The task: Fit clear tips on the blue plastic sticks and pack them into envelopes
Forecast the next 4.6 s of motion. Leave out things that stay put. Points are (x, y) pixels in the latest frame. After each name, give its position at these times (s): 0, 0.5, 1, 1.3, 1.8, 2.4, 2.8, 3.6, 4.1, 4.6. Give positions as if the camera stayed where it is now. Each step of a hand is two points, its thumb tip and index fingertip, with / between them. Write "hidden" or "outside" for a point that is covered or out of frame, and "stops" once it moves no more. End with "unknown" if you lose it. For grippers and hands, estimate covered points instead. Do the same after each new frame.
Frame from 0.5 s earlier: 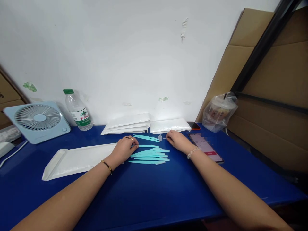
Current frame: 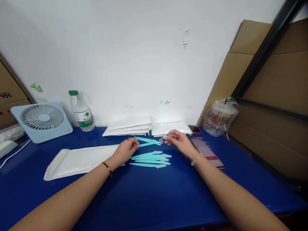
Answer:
blue plastic stick: (147, 144) (147, 144) (148, 145) (150, 151) hidden hidden hidden hidden hidden hidden
clear plastic tip: (165, 137) (160, 141) (158, 143) (160, 152) hidden hidden hidden hidden hidden hidden
left hand: (139, 145)/(138, 148) (140, 145)/(138, 147) (141, 146)/(139, 148) (143, 149)/(143, 146) (145, 153)/(147, 145) (147, 152)/(149, 142) (147, 154)/(148, 142) (147, 156)/(148, 143) stops
right hand: (168, 138)/(167, 136) (163, 141)/(163, 141) (162, 143)/(162, 143) (165, 144)/(160, 143) (166, 146)/(165, 146) (164, 143)/(160, 142) (166, 142)/(162, 142) (166, 144)/(165, 144) (166, 145)/(165, 144) (163, 144)/(162, 144)

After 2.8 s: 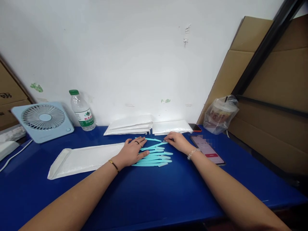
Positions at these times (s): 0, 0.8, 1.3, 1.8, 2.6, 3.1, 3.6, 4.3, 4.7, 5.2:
white padded envelope: (86, 159) (86, 159) (86, 159) (86, 159) (86, 159) (86, 159) (86, 159) (91, 160) (135, 135) (147, 157)
bunch of blue plastic sticks: (154, 156) (154, 156) (154, 156) (154, 156) (155, 158) (160, 160) (159, 152) (169, 145) (171, 144) (175, 146)
left hand: (149, 152)/(149, 140) (149, 154)/(149, 141) (149, 154)/(149, 141) (149, 155)/(150, 141) (152, 161)/(150, 159) (157, 164)/(155, 161) (169, 154)/(161, 160) (113, 155)/(115, 144) (124, 120)/(124, 118) (140, 172)/(150, 133)
right hand: (167, 140)/(163, 140) (167, 142)/(166, 142) (167, 143)/(166, 142) (164, 142)/(163, 142) (160, 163)/(158, 159) (165, 163)/(161, 159) (151, 142)/(145, 135) (158, 138)/(159, 142) (157, 140)/(157, 137) (162, 149)/(163, 148)

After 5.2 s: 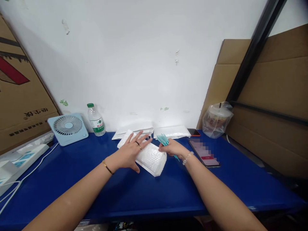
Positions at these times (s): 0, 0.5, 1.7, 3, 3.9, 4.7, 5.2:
white padded envelope: (144, 154) (144, 149) (135, 144) (130, 146) (137, 139) (130, 126) (134, 124)
white padded envelope: (171, 132) (171, 132) (171, 132) (171, 132) (171, 132) (171, 132) (165, 133)
bunch of blue plastic sticks: (168, 147) (184, 133) (141, 118) hidden hidden hidden hidden
left hand: (141, 169)/(149, 137) (147, 157)/(154, 140) (140, 140)/(141, 130) (127, 137)/(142, 135) (140, 140)/(142, 136) (125, 134)/(122, 129) (132, 139)/(131, 131)
right hand: (160, 151)/(161, 150) (180, 122)/(178, 132) (129, 116)/(132, 117) (122, 117)/(121, 118) (131, 108)/(139, 109) (149, 119)/(148, 122) (174, 136)/(170, 133)

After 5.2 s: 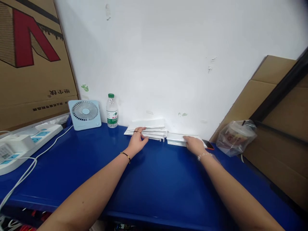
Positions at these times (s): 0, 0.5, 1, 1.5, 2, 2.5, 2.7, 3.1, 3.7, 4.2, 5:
white padded envelope: (184, 139) (167, 158) (163, 151) (165, 145) (150, 133) (144, 130) (139, 125) (121, 144) (116, 151) stops
bunch of blue plastic sticks: hidden hidden hidden (194, 160) (184, 159) (183, 160) (181, 160) (181, 162) (190, 164) stops
left hand: (148, 137)/(147, 129) (164, 168)/(166, 146) (148, 150)/(159, 144) (156, 146)/(162, 139) (146, 136)/(150, 127) (141, 129)/(144, 121) (141, 122)/(137, 112) (114, 150)/(124, 129) (159, 158)/(156, 157) (163, 151)/(161, 148) (166, 151)/(165, 149)
right hand: (189, 143)/(185, 139) (170, 158)/(161, 151) (183, 175)/(176, 144) (176, 170)/(171, 146) (173, 164)/(168, 152) (174, 164)/(168, 151) (174, 164)/(168, 151) (173, 166)/(167, 153) (174, 158)/(170, 156) (183, 152)/(182, 152) (183, 152)/(183, 152)

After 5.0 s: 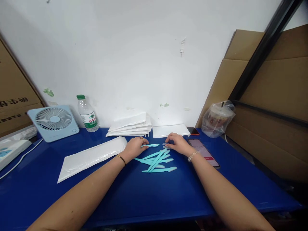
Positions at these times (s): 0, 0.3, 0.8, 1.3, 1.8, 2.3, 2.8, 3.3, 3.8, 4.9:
left hand: (148, 146)/(148, 144) (155, 152)/(153, 151) (149, 147)/(148, 148) (153, 153)/(150, 155) (151, 149)/(149, 147) (148, 149)/(148, 152) (155, 157)/(151, 158) (148, 150)/(147, 150) (154, 158)/(151, 157) (150, 157)/(147, 157)
right hand: (166, 144)/(166, 144) (164, 153)/(163, 151) (165, 146)/(167, 146) (161, 153)/(164, 153) (168, 150)/(169, 150) (169, 149)/(170, 149) (167, 159)/(168, 157) (170, 148)/(171, 148) (168, 159)/(170, 158) (162, 159)/(166, 160)

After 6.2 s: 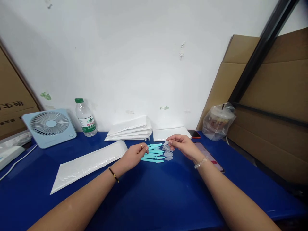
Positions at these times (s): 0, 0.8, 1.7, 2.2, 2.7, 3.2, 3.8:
left hand: (148, 146)/(147, 154) (150, 152)/(149, 158) (149, 160)/(148, 161) (150, 161)/(148, 162) (150, 161)/(148, 163) (150, 159)/(150, 157) (148, 159)/(149, 160)
right hand: (170, 142)/(167, 141) (163, 146)/(164, 148) (172, 158)/(171, 161) (172, 159)/(171, 161) (169, 159)/(170, 161) (171, 154)/(170, 155) (169, 158)/(168, 156)

